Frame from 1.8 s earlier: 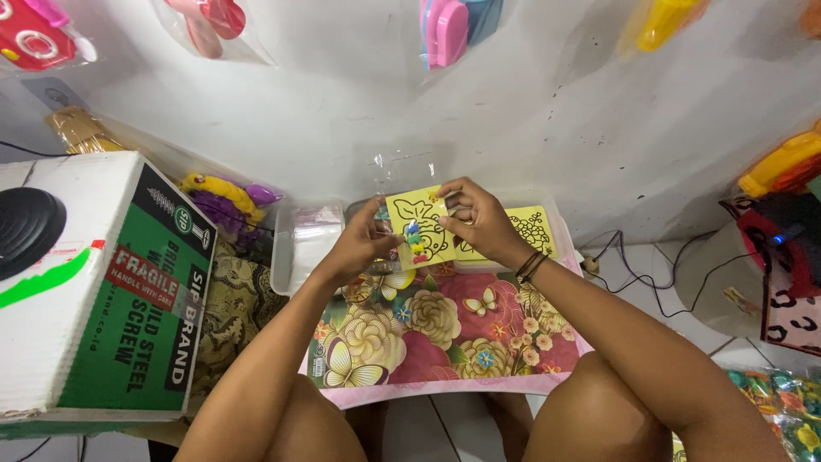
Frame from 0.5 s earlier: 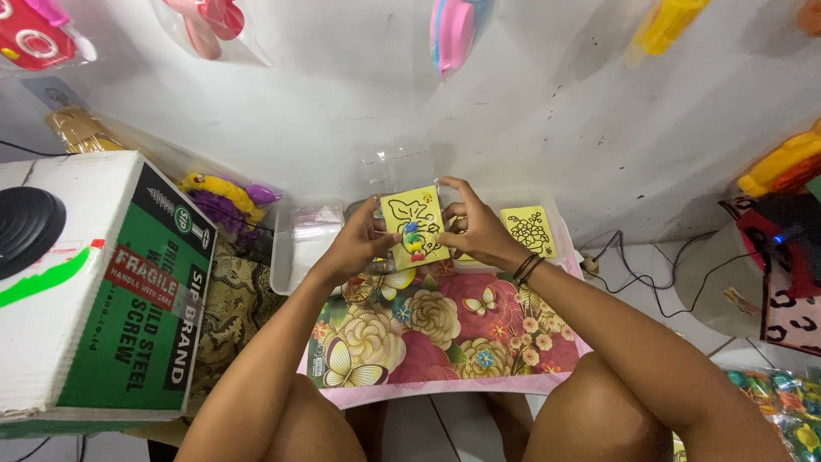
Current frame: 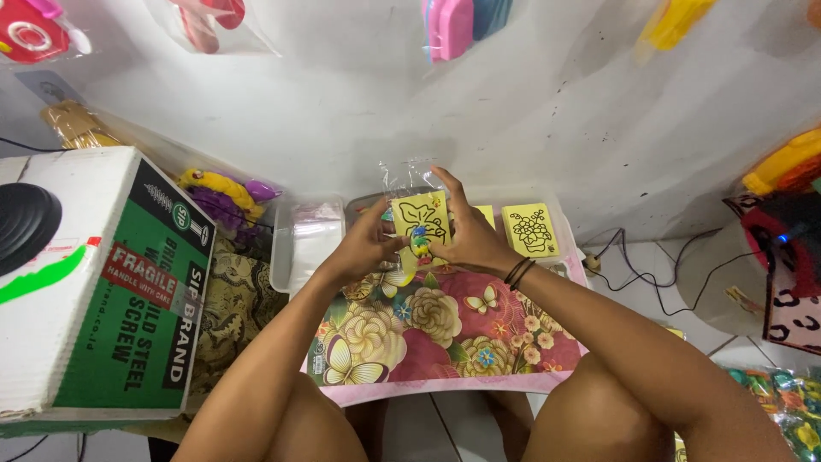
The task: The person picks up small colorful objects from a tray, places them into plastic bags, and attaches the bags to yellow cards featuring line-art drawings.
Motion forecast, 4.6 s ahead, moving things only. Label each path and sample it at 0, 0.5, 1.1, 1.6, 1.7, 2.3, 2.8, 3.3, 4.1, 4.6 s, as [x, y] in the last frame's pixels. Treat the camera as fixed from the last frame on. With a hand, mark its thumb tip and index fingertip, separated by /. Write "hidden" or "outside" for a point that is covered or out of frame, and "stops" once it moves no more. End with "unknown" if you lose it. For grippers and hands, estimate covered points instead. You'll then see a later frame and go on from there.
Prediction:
yellow fish card with colorful pieces in clear bag: [421, 226] [422, 227] [418, 229] [411, 225] [411, 225] [411, 226] [413, 229] [421, 238] stops
left hand: [408, 242]/[402, 196] [408, 240]/[401, 195] [418, 246]/[404, 197] [419, 237]/[399, 203] [419, 238]/[398, 202] [423, 237]/[399, 205] [424, 240]/[397, 205] [395, 218]/[385, 187] [397, 222]/[387, 185] [393, 213]/[379, 180]
right hand: [436, 245]/[435, 169] [438, 241]/[426, 168] [430, 235]/[427, 174] [435, 242]/[420, 173] [433, 244]/[418, 175] [429, 247]/[415, 178] [431, 231]/[424, 175] [444, 228]/[429, 176] [445, 226]/[427, 180] [447, 220]/[428, 190]

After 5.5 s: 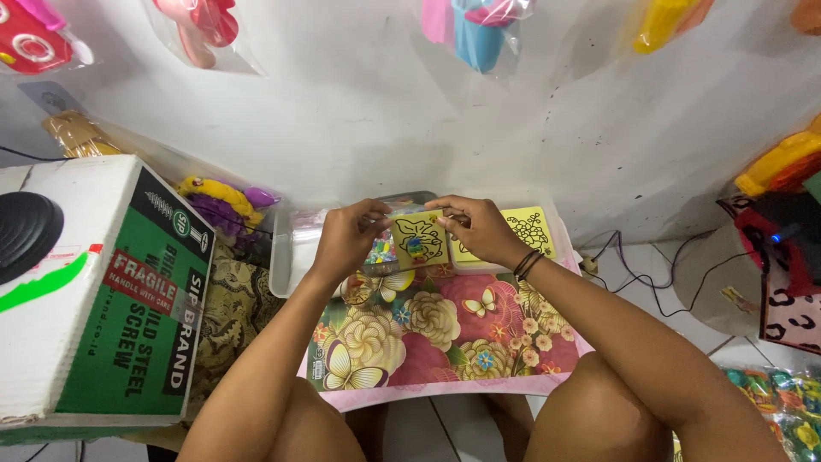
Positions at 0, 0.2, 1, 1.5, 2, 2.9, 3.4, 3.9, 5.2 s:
left hand: [388, 226]/[391, 213] [387, 225]/[390, 213] [389, 225]/[388, 222] [388, 212]/[392, 219] [410, 254]/[396, 179] [426, 247]/[406, 180] [432, 240]/[406, 183] [398, 216]/[395, 220] [396, 220]/[391, 221]
right hand: [446, 219]/[431, 205] [446, 218]/[432, 206] [441, 218]/[437, 214] [446, 216]/[441, 222] [443, 213]/[437, 219] [440, 214]/[434, 213] [442, 211]/[436, 212] [446, 215]/[439, 216] [447, 220]/[440, 218]

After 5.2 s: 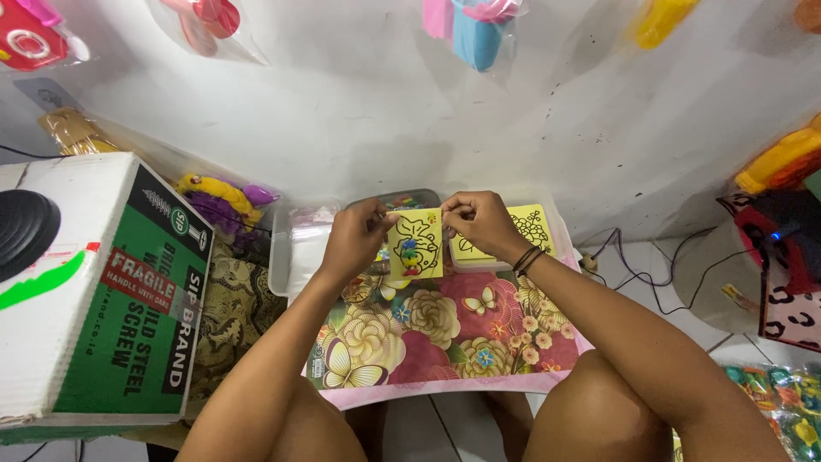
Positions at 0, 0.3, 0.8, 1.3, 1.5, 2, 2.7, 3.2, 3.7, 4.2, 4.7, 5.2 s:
left hand: [395, 218]/[390, 220] [397, 220]/[392, 221] [396, 218]/[394, 219] [395, 218]/[388, 223] [396, 216]/[389, 223] [385, 215]/[387, 225] [396, 222]/[393, 227] [389, 214]/[388, 221] [390, 213]/[389, 223] [393, 224]/[393, 229] [398, 239]/[395, 228] [394, 230]/[391, 221]
right hand: [447, 219]/[440, 217] [447, 219]/[442, 218] [443, 217]/[438, 210] [442, 213]/[442, 218] [444, 210]/[442, 218] [448, 205]/[445, 213] [445, 205]/[439, 206] [449, 239]/[426, 192] [446, 237]/[427, 191] [439, 217]/[432, 213] [442, 216]/[441, 223] [440, 216]/[441, 222]

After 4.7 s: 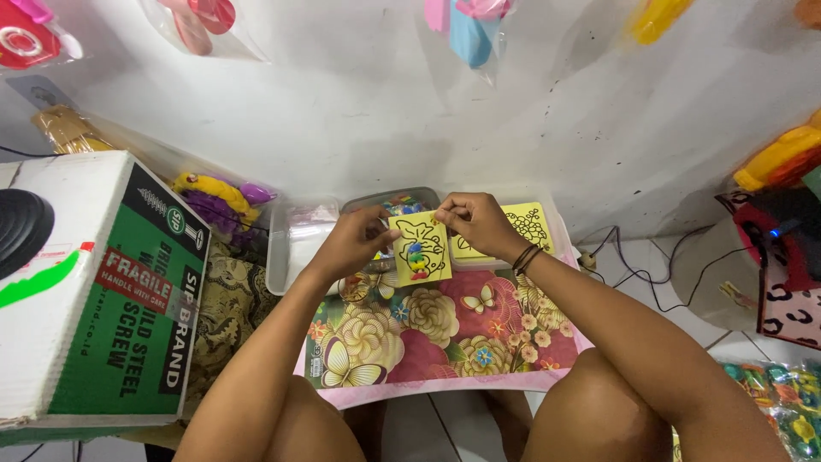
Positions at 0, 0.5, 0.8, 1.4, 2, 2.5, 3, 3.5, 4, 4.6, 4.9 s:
left hand: [396, 237]/[393, 226] [392, 228]/[389, 219] [390, 224]/[385, 214] [387, 235]/[383, 234] [392, 225]/[385, 248] [390, 220]/[386, 253] [385, 215]/[378, 242] [373, 204]/[376, 232] [376, 227]/[379, 225] stops

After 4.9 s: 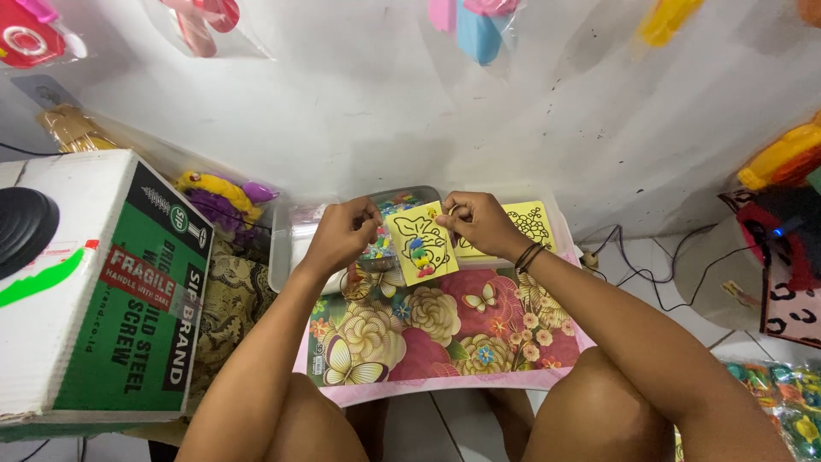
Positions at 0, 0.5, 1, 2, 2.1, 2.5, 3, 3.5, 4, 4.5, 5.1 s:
yellow fish card with colorful pieces in clear bag: [422, 241] [421, 243] [421, 243] [422, 243] [422, 243] [422, 242] [420, 243] [421, 245] [421, 246] [423, 244] [464, 213]
left hand: [373, 226]/[379, 228] [374, 227]/[380, 230] [373, 227]/[379, 230] [375, 227]/[379, 230] [375, 227]/[379, 230] [383, 224]/[384, 226] [387, 224]/[383, 236] [386, 222]/[382, 236] [389, 221]/[383, 238] [387, 221]/[382, 238] [381, 230]/[375, 240]
right hand: [440, 217]/[445, 219] [441, 218]/[444, 219] [441, 217]/[445, 219] [440, 219]/[444, 220] [440, 219]/[444, 220] [441, 219]/[444, 220] [438, 222]/[439, 216] [438, 217]/[441, 217] [436, 222]/[443, 218] [438, 222]/[443, 214] [484, 192]/[491, 186]

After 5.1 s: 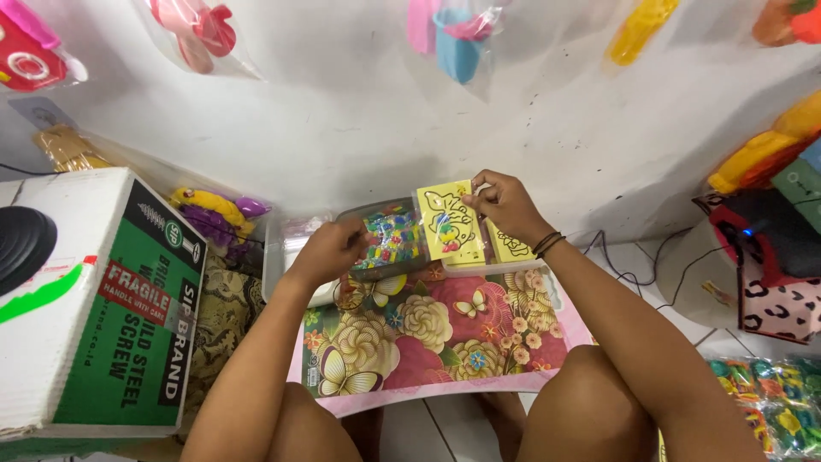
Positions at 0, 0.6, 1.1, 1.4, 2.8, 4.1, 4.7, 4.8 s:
yellow fish card with colorful pieces in clear bag: [449, 219] [536, 183] [643, 267] [678, 322] [600, 350] [596, 360] [593, 373] [592, 374]
left hand: [368, 239]/[362, 248] [373, 254]/[372, 255] [356, 265]/[357, 261] [304, 283]/[302, 278] unknown
right hand: [467, 199]/[474, 193] [564, 161]/[565, 164] [677, 255]/[673, 267] [713, 320]/[709, 317] [616, 339]/[617, 346] [578, 366]/[606, 344] [575, 375]/[606, 360] [575, 379]/[605, 363]

